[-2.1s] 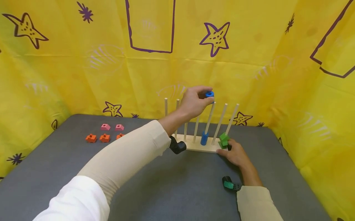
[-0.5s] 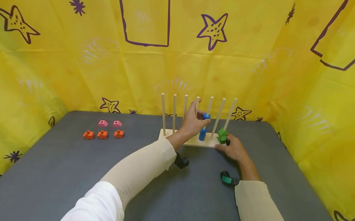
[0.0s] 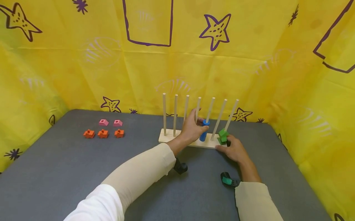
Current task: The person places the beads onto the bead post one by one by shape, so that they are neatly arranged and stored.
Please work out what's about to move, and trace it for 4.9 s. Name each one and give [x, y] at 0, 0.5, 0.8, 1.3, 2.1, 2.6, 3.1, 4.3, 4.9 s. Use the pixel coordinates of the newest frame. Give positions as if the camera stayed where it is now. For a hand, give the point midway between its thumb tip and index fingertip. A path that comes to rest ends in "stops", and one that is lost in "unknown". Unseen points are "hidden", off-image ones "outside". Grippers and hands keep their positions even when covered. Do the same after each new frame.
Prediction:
left hand: [204, 117] [203, 120] [200, 122] [192, 127] [166, 128] [133, 125] [105, 121] [80, 131] [84, 133]

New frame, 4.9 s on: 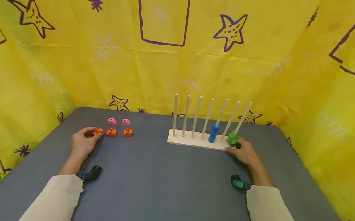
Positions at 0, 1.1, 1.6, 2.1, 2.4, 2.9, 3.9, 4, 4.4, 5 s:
orange star bead: [99, 132] [130, 113] [160, 103] [188, 96] [198, 92] [202, 94] [197, 113] [196, 115] [195, 125] [193, 134]
left hand: [93, 132] [127, 111] [158, 103] [187, 96] [198, 90] [201, 91] [194, 106] [193, 110] [191, 120] [188, 129]

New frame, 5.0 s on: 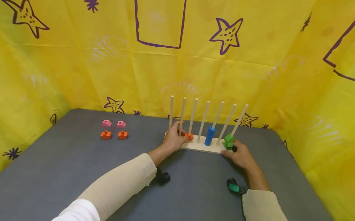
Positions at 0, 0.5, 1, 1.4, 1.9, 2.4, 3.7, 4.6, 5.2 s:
orange star bead: [105, 135] [105, 135] [105, 135] [105, 135] [105, 135] [105, 135] [107, 129] [137, 110] [169, 95]
left hand: [184, 131] [179, 133] [149, 127] [119, 119] [102, 120] [97, 128] [104, 129] [136, 110] [168, 95]

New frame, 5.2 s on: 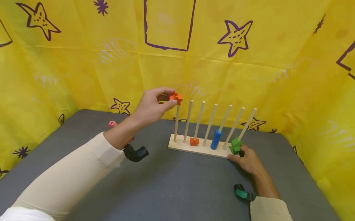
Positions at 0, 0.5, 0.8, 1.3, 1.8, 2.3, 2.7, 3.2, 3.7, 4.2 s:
orange star bead: [176, 98] [200, 93] [205, 96] [204, 103] [201, 114] [198, 124] [196, 130] [195, 136] stops
left hand: [175, 98] [199, 92] [204, 96] [203, 102] [198, 112] [196, 123] [194, 129] [193, 134] [190, 136] [178, 136]

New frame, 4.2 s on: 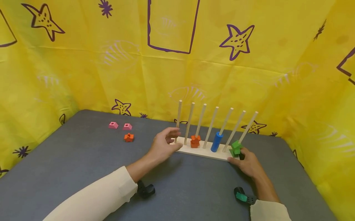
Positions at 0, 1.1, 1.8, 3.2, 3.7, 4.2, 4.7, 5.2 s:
orange star bead: [129, 138] [129, 138] [129, 137] [148, 115] [185, 103] [204, 98] [205, 106] [201, 119]
left hand: [179, 137] [127, 123] [125, 134] [147, 114] [184, 102] [204, 97] [204, 104] [199, 113]

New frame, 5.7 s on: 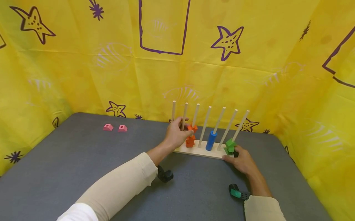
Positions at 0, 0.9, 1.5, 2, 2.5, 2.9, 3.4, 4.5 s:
pink trapezoid bead: [108, 127] [108, 127] [108, 127] [108, 127] [108, 127] [108, 127] [110, 131] [129, 112]
left hand: [190, 126] [179, 136] [152, 130] [123, 124] [103, 120] [100, 123] [105, 131] [128, 112]

